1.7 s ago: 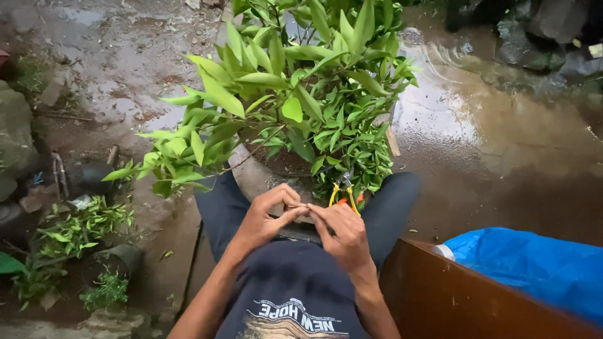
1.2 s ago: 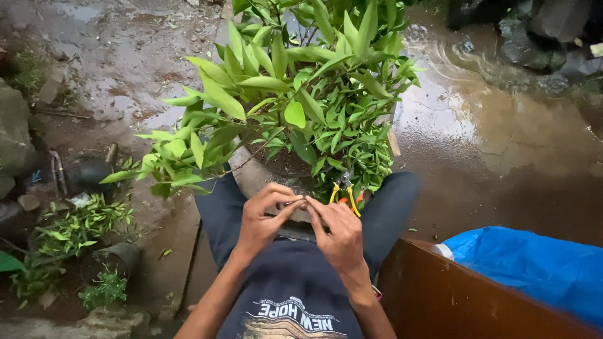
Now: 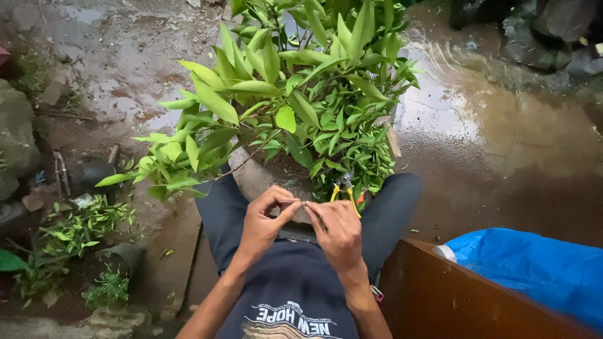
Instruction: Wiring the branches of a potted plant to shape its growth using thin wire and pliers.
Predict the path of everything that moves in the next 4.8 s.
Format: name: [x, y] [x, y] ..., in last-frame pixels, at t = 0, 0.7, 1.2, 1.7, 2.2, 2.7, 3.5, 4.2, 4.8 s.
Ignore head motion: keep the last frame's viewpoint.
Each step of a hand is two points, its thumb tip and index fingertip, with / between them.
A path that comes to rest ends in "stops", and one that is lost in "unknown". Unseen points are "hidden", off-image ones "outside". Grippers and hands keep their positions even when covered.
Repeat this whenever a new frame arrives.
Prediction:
thin metal wire: [302, 202] [301, 204] [300, 206] [305, 207] [304, 214] [309, 211] [305, 214] stops
left hand: [302, 205]/[299, 204] [297, 204]/[297, 211] [293, 205]/[291, 217] [303, 208]/[304, 203] [301, 207]/[306, 207] [301, 208]/[306, 210] [297, 212]/[300, 208] [293, 206]/[299, 210] [291, 200]/[297, 214]
right hand: [308, 206]/[306, 202] [308, 209]/[306, 203] [309, 209]/[308, 204] [311, 210]/[308, 204] [308, 214]/[306, 212] [311, 213]/[310, 216] [305, 217]/[301, 231] [310, 213]/[306, 229] [321, 204]/[312, 207]

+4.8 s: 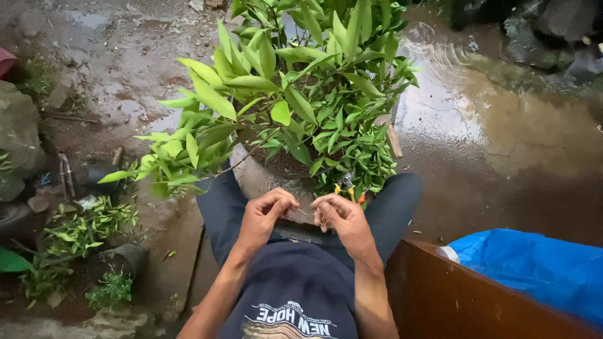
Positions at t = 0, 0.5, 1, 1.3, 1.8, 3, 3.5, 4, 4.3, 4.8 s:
thin metal wire: [304, 212] [312, 211] [311, 208] [306, 207] [305, 215] [316, 190] [322, 189] [311, 188] [311, 190] [299, 194]
left hand: [291, 198]/[297, 211] [309, 214]/[310, 210] [307, 211]/[310, 209] [302, 207]/[302, 205] [298, 212]/[300, 214] [312, 190]/[313, 191] [312, 189]/[316, 190] [303, 188]/[306, 187] [303, 189]/[303, 190] [306, 195]/[307, 196]
right hand: [321, 202]/[312, 205] [321, 198]/[312, 203] [323, 195]/[314, 199] [322, 196]/[314, 200] [318, 198]/[310, 201] [322, 190]/[317, 199] [326, 183]/[321, 184] [316, 187]/[315, 189] [318, 186]/[316, 192] [316, 193]/[310, 196]

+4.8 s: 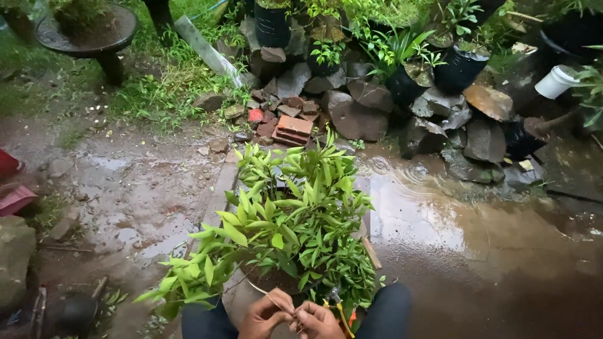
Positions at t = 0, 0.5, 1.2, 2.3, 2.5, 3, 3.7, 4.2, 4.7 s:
thin metal wire: [285, 311] [290, 309] [296, 315] [297, 315] [296, 312] [294, 307] [295, 317] [291, 322] [288, 329]
left hand: [291, 310]/[292, 311] [291, 310]/[293, 307] [294, 315]/[296, 309] [294, 313]/[294, 313] [290, 315]/[294, 309] [291, 307]/[292, 307] [289, 314]/[291, 313] [285, 318]/[287, 319] [287, 323]/[285, 331]
right hand: [301, 309]/[296, 313] [299, 306]/[302, 310] [303, 304]/[303, 313] [304, 305]/[305, 320] [306, 305]/[303, 316] [297, 312]/[296, 310] [302, 315]/[296, 318] [301, 323]/[295, 319] [298, 329]/[292, 330]

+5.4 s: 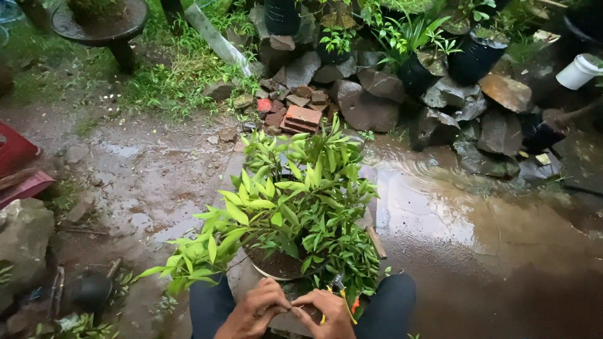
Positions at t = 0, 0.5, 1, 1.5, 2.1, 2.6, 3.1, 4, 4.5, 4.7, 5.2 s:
thin metal wire: [291, 307] [294, 299] [294, 294] [297, 294] [292, 294] [293, 294] [294, 299] [289, 293] [291, 295] [292, 295] [282, 291]
left hand: [284, 305]/[289, 308] [291, 299]/[293, 305] [287, 297]/[296, 285] [291, 296]/[297, 293] [290, 296]/[294, 296] [289, 300]/[291, 283] [281, 294]/[291, 293] [258, 294]/[284, 281] [267, 298]/[285, 291] [271, 298]/[285, 292] [271, 292]/[258, 286]
right hand: [293, 306]/[292, 303] [298, 299]/[298, 298] [297, 298]/[295, 279] [302, 293]/[299, 282] [297, 295]/[297, 287] [298, 292]/[298, 292] [296, 302]/[303, 307] [291, 302]/[290, 294] [296, 304]/[294, 293] [296, 305]/[295, 293] [287, 301]/[288, 293]

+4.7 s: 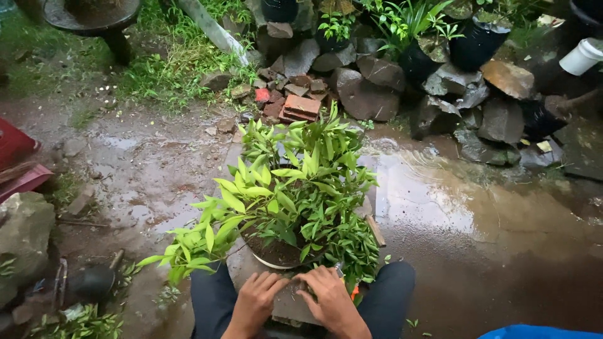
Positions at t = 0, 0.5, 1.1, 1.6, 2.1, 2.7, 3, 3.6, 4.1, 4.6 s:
thin metal wire: [292, 283] [282, 279] [282, 294] [284, 300] [286, 304] [288, 301] [286, 305] [290, 313] [287, 296] [282, 295]
left hand: [272, 286]/[285, 280] [271, 280]/[258, 275] [280, 287]/[282, 286] [280, 297]/[285, 297] [285, 297]/[285, 304] [285, 288]/[286, 299] [283, 292]/[286, 301] [285, 300]/[290, 309] [279, 297]/[280, 296] [277, 295]/[283, 287]
right hand: [296, 293]/[295, 281] [287, 289]/[288, 281] [283, 301]/[288, 293] [290, 306]/[289, 303] [291, 312]/[288, 305] [294, 306]/[292, 301] [289, 307]/[288, 305] [293, 316]/[291, 314] [292, 301]/[288, 282] [293, 297]/[289, 296]

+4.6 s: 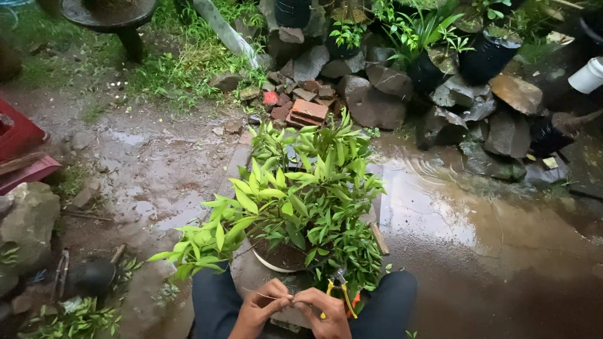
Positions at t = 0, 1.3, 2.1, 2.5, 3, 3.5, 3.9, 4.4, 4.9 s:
thin metal wire: [285, 299] [280, 297] [285, 291] [285, 284] [287, 285] [289, 285] [290, 279] [289, 287] [288, 298]
left hand: [280, 299]/[286, 291] [286, 295]/[292, 294] [291, 293]/[292, 294] [286, 286]/[293, 287] [283, 285]/[291, 284] [290, 286]/[292, 295] [283, 281]/[292, 281] [288, 290]/[292, 284] [287, 298]/[292, 289]
right hand: [297, 302]/[292, 300] [296, 293]/[290, 300] [297, 293]/[292, 297] [298, 290]/[291, 284] [298, 289]/[290, 285] [303, 286]/[297, 282] [300, 284]/[292, 283] [298, 289]/[292, 290] [298, 287]/[303, 305]

